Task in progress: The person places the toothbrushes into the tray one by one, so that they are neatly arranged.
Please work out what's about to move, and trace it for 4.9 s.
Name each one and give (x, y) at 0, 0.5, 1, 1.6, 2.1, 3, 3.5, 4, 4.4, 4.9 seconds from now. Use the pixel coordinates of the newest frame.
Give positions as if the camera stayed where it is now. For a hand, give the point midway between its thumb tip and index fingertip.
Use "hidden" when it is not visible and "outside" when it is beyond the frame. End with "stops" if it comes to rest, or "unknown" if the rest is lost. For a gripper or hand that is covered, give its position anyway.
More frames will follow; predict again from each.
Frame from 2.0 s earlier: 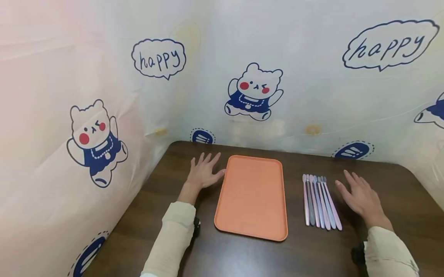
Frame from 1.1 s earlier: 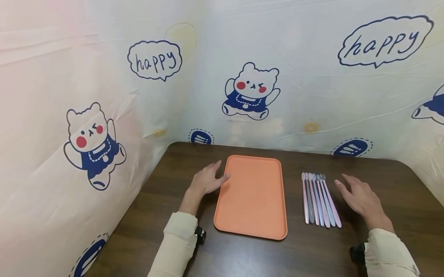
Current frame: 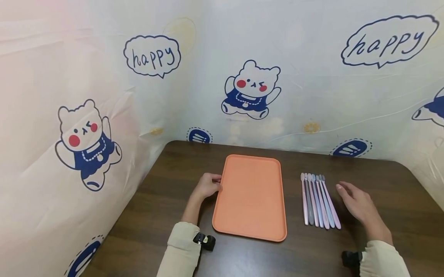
pink toothbrush: (331, 202) (331, 202) (331, 202) (331, 202) (331, 203) (332, 201) (325, 195) (314, 191) (306, 190) (297, 190)
right hand: (335, 184) (331, 193) (329, 199) (326, 203) (325, 203) (327, 200) (321, 194) (310, 190) (300, 189) (291, 188)

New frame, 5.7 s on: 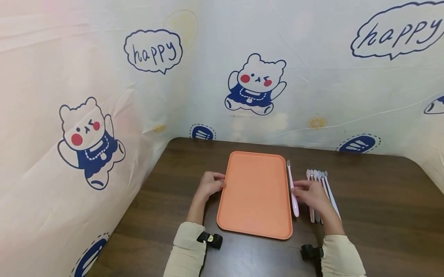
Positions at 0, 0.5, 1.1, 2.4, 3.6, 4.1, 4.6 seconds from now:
pink toothbrush: (292, 189) (288, 190) (285, 191) (283, 195) stops
right hand: (286, 188) (282, 189) (280, 190) (281, 191) (288, 188) (290, 187) (300, 185)

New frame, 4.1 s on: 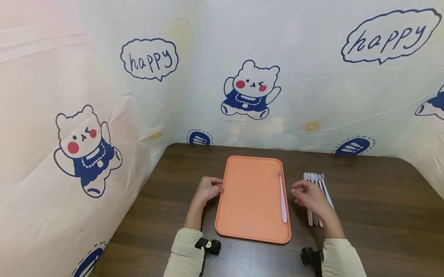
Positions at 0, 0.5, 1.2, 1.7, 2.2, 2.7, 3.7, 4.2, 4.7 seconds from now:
right hand: (287, 190) (297, 188) (308, 188) (319, 188) (326, 192) (329, 195) (327, 200) stops

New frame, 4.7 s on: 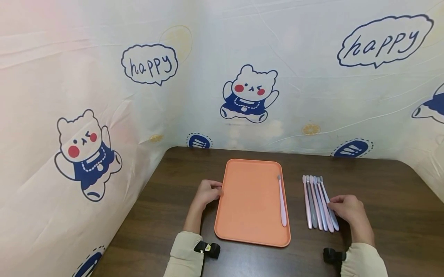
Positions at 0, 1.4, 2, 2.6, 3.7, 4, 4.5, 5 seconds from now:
light blue toothbrush: (329, 204) (330, 204) (330, 204) (329, 200) (315, 198) (312, 198) (308, 196) (303, 197)
right hand: (325, 205) (325, 204) (325, 204) (323, 200) (310, 196) (307, 197) (303, 195) (298, 196)

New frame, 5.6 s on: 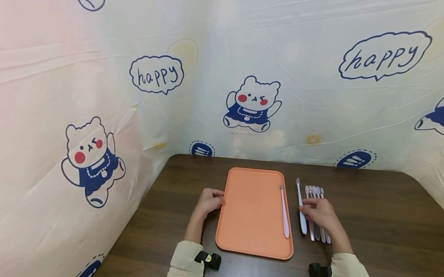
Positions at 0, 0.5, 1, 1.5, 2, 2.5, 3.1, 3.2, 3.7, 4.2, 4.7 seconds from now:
light blue toothbrush: (301, 207) (298, 206) (296, 206) (294, 206) (291, 206) (286, 206) (284, 207) stops
right hand: (295, 206) (292, 206) (290, 205) (288, 205) (286, 205) (280, 205) (277, 206) stops

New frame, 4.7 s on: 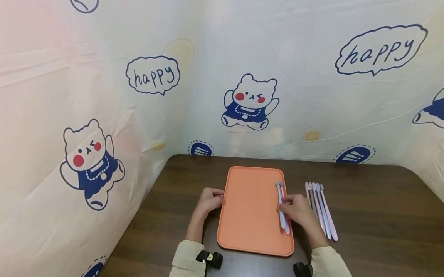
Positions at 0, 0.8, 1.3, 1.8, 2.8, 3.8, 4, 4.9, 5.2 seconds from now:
right hand: (274, 205) (277, 201) (282, 199) (288, 198) (297, 198) (314, 198) (318, 199) (325, 208) (324, 209)

